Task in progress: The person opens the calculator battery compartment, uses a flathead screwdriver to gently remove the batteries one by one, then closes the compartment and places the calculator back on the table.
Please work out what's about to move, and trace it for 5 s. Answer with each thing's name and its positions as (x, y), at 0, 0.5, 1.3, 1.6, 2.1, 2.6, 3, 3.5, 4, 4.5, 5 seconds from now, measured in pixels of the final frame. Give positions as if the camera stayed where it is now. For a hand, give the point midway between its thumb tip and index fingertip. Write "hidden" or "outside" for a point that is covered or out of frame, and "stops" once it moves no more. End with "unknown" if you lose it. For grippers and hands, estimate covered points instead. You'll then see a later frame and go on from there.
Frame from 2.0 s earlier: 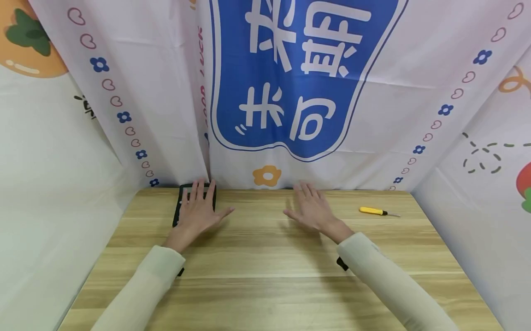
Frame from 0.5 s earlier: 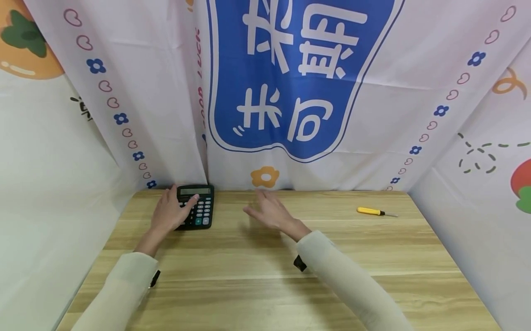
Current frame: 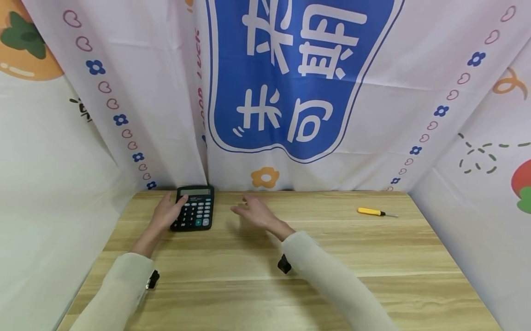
black desktop calculator: (192, 208) (192, 208) (193, 208) (193, 208) (194, 207) (196, 207) (200, 207) (208, 207) (220, 208) (238, 212) (254, 213)
left hand: (170, 192) (168, 194) (169, 198) (172, 201) (172, 205) (175, 207) (180, 210) (185, 210) (197, 210) (217, 215) (232, 217)
right hand: (230, 200) (221, 203) (205, 206) (204, 206) (205, 207) (207, 208) (211, 207) (218, 207) (231, 207) (249, 211) (264, 214)

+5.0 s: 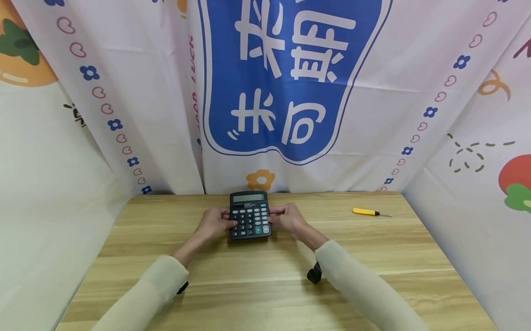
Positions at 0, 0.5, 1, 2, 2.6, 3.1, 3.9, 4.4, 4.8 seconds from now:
black desktop calculator: (250, 215) (259, 218) (262, 220) stops
left hand: (228, 220) (237, 221) (241, 225) (240, 229) (243, 222) (251, 231) stops
right hand: (260, 215) (268, 219) (271, 220) (271, 222) (273, 211) (272, 203) (264, 202) stops

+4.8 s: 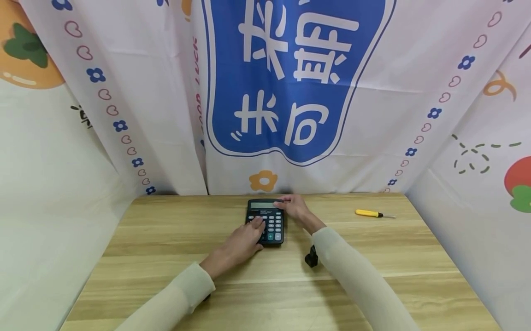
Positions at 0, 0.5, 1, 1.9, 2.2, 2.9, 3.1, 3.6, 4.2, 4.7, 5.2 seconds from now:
black desktop calculator: (265, 222) (263, 215) (263, 212) (266, 202) (262, 202) (259, 203) (259, 204) (264, 213) (268, 221) (269, 225) (269, 226)
small black battery cover: hidden hidden hidden hidden hidden (275, 200) (274, 199) (276, 202) (274, 208) (272, 212) (269, 214)
left hand: (257, 234) (253, 224) (248, 219) (251, 211) (249, 208) (247, 205) (246, 207) (248, 211) (253, 223) (253, 231) (248, 236)
right hand: (268, 203) (268, 200) (270, 197) (271, 186) (270, 187) (269, 191) (268, 190) (268, 192) (263, 197) (259, 200) (255, 203)

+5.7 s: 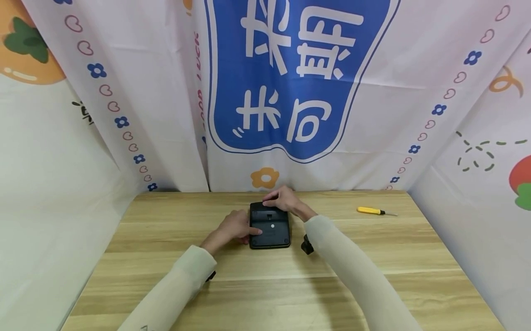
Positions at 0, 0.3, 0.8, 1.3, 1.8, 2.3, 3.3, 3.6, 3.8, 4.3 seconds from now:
left hand: (250, 233) (249, 234) (249, 234) (248, 234) (246, 231) (249, 218) (256, 218) stops
right hand: (255, 202) (256, 203) (256, 205) (257, 206) (259, 204) (261, 205) (258, 215) stops

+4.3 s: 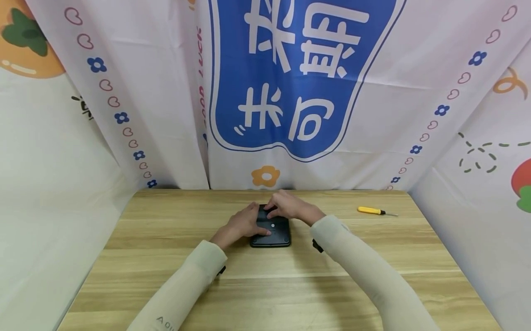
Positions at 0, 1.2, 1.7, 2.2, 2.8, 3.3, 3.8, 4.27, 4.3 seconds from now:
small black battery cover: (268, 211) (267, 208) (267, 208) (268, 205) (274, 200) (276, 197) (280, 197) (286, 196) (286, 196)
right hand: (258, 213) (264, 215) (263, 215) (260, 206) (265, 199) (268, 194) (272, 193) (278, 192) (279, 192)

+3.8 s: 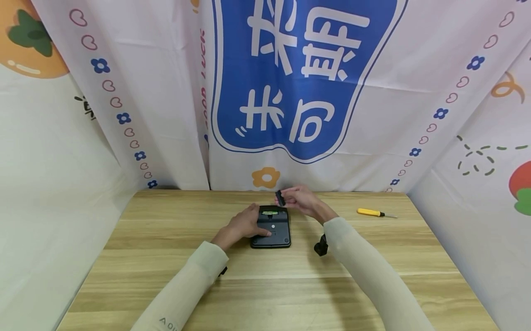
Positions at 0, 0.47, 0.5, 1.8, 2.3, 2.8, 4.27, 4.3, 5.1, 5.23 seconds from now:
small black battery cover: (280, 198) (286, 197) (287, 197) (307, 194) (317, 194) (323, 195) (335, 196) (335, 196) (337, 200) (338, 200)
right hand: (272, 194) (279, 193) (279, 193) (300, 190) (309, 190) (315, 190) (325, 198) stops

